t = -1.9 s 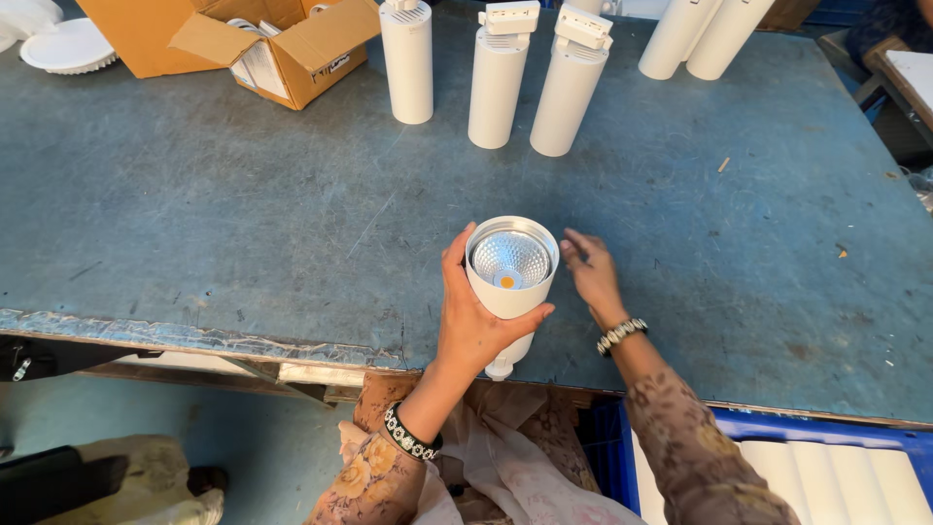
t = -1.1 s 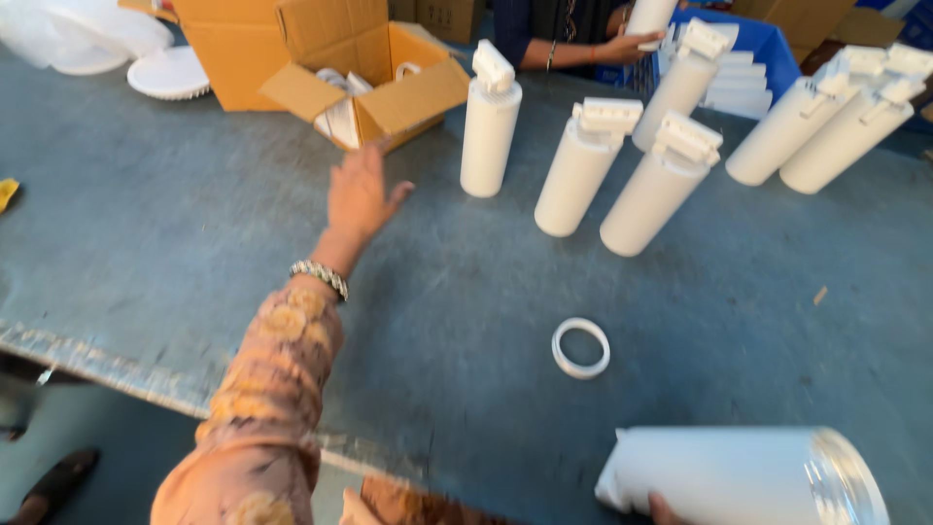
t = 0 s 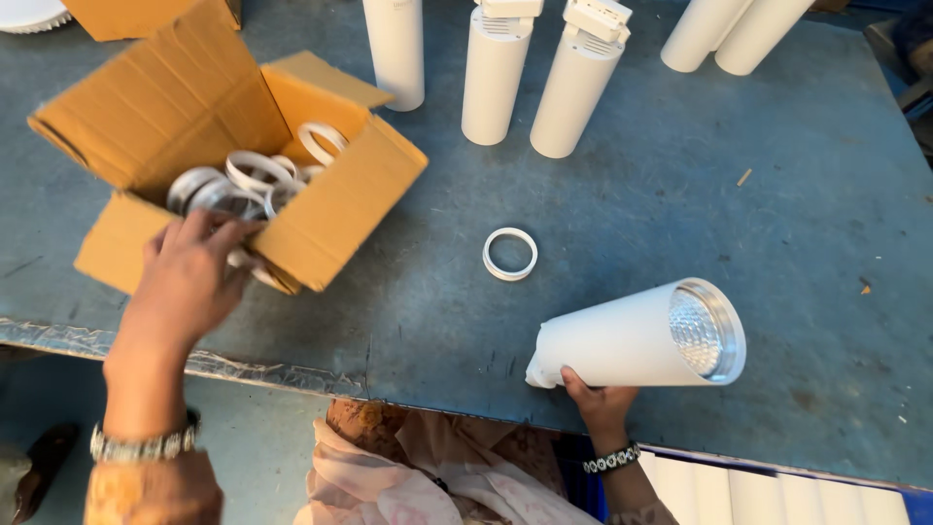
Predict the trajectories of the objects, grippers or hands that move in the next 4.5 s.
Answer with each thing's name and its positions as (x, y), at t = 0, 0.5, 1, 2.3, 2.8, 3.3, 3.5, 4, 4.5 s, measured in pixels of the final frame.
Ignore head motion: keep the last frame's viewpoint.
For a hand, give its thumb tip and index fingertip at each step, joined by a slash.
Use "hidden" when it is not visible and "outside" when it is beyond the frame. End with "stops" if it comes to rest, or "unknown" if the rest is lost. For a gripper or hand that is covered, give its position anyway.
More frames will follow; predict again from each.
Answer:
white cylindrical track light: (637, 340) (635, 322) (617, 319) outside (758, 515) (732, 493) (714, 496) hidden hidden
white plastic ring: (510, 254) (519, 262) (239, 198) hidden hidden hidden hidden hidden hidden
small open cardboard box of rings: (241, 175) (257, 195) (257, 195) hidden hidden (292, 178) (246, 168) (237, 163) (216, 147)
white cylindrical track light: (574, 88) (574, 88) (574, 88) (574, 88) (574, 88) (574, 88) (574, 88) (552, 83) (572, 87)
left hand: (266, 253)/(259, 213) (523, 293)/(540, 266) (259, 222)/(249, 204) unknown
right hand: (566, 371)/(588, 352) (563, 351)/(583, 335) (557, 346)/(582, 327) outside/(709, 519) outside (724, 499)/(761, 501) (848, 450)/(902, 465) (519, 36)/outside (556, 50)/(591, 23)

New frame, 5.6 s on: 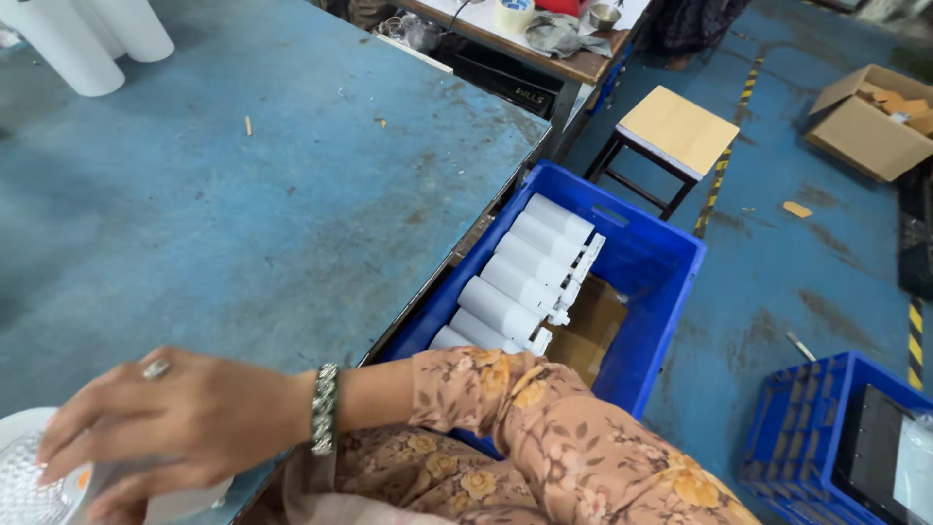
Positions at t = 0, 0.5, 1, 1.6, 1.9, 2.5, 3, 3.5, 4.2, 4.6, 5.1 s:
white cylindrical track light: (51, 474) (49, 482) outside (190, 414) (187, 411) (189, 420) (194, 416) (181, 411) (190, 419) (186, 402) (169, 425)
right hand: (113, 504)/(82, 474) (100, 516)/(83, 512) outside outside/(38, 501) outside outside outside/(40, 487) (104, 524)/(55, 508) outside (117, 523)/(39, 503) outside/(25, 497)

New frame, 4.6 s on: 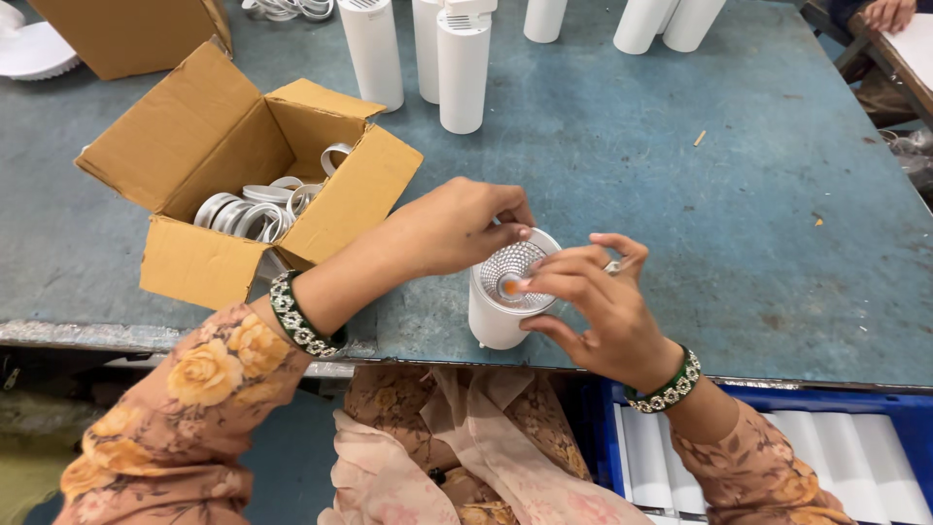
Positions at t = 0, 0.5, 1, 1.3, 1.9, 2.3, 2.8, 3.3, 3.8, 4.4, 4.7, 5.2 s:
left hand: (523, 236)/(520, 224) (491, 253)/(517, 225) (503, 241)/(512, 226) (518, 252)/(510, 230) (498, 241)/(516, 230) (523, 258)/(518, 246) (527, 252)/(519, 236) (520, 250)/(518, 233) (524, 249)/(529, 228) (519, 244)/(525, 226) (507, 235)/(524, 228) (510, 242)/(521, 230)
right hand: (520, 330)/(527, 289) (510, 330)/(526, 281) (503, 328)/(506, 303) (507, 330)/(506, 304) (506, 344)/(510, 297) (487, 352)/(491, 332) (498, 339)/(503, 314) (500, 334)/(512, 309) (508, 329)/(522, 301) (505, 325)/(514, 299) (502, 332)/(527, 288) (491, 336)/(505, 304)

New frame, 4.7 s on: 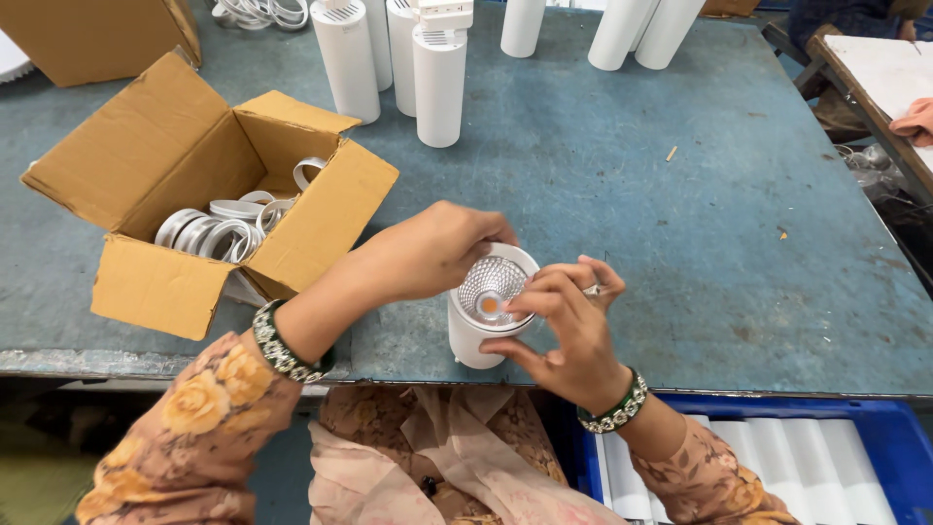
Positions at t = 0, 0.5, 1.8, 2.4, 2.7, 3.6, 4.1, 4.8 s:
left hand: (492, 248)/(509, 241) (494, 256)/(506, 243) (487, 259)/(495, 241) (502, 246)/(504, 212) (487, 261)/(483, 215) (500, 246)/(492, 223) (493, 242)/(489, 210) (515, 249)/(516, 218)
right hand: (484, 347)/(510, 304) (473, 351)/(488, 319) (488, 355)/(508, 322) (486, 337)/(500, 325) (494, 346)/(509, 304) (472, 340)/(489, 283) (472, 339)/(487, 302) (491, 338)/(523, 281)

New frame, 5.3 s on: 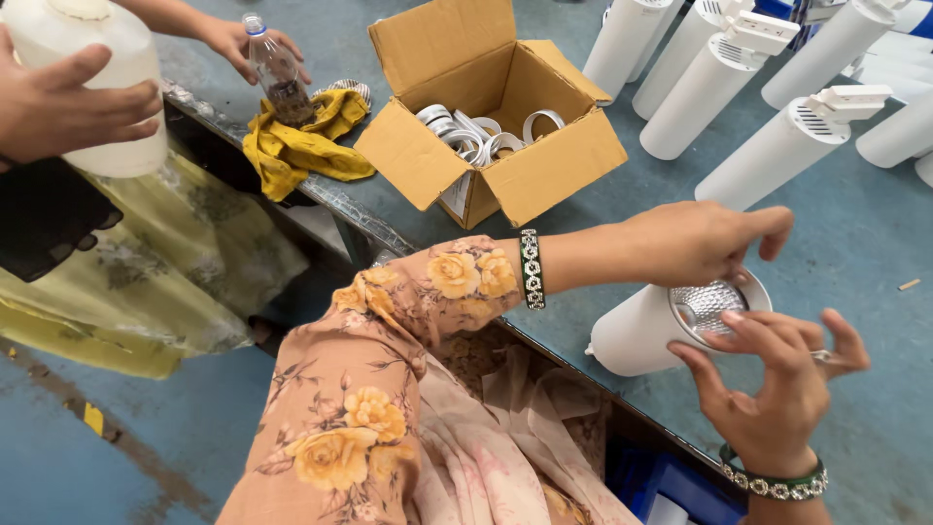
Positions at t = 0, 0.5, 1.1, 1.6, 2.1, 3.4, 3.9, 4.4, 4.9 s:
left hand: (740, 278)/(765, 244) (560, 198)/(571, 176) (305, 96)/(246, 84) (312, 98)/(266, 81) (310, 98)/(264, 82) (250, 56)/(288, 99) (215, 49)/(254, 111) (216, 43)/(255, 109) (200, 43)/(251, 106)
right hand: (680, 344)/(745, 319) (655, 339)/(718, 315) (665, 331)/(745, 316) (676, 335)/(752, 321) (683, 334)/(756, 319) (684, 333)/(755, 323) stops

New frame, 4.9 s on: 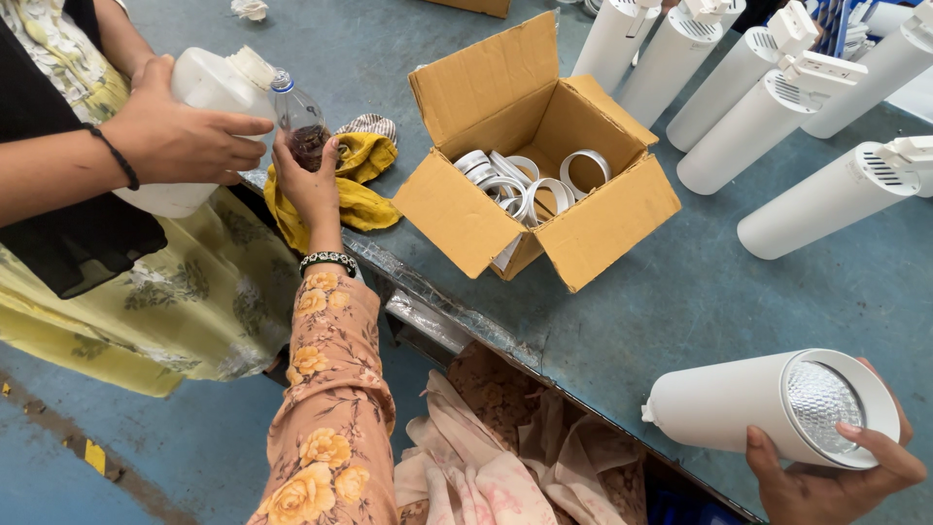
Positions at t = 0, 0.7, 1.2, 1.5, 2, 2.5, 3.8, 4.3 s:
left hand: (225, 90)/(275, 150) (199, 103)/(266, 156) (190, 109)/(262, 158) (186, 114)/(261, 159) (186, 118)/(263, 158) (174, 124)/(257, 163) (179, 106)/(263, 154) (167, 111)/(262, 154)

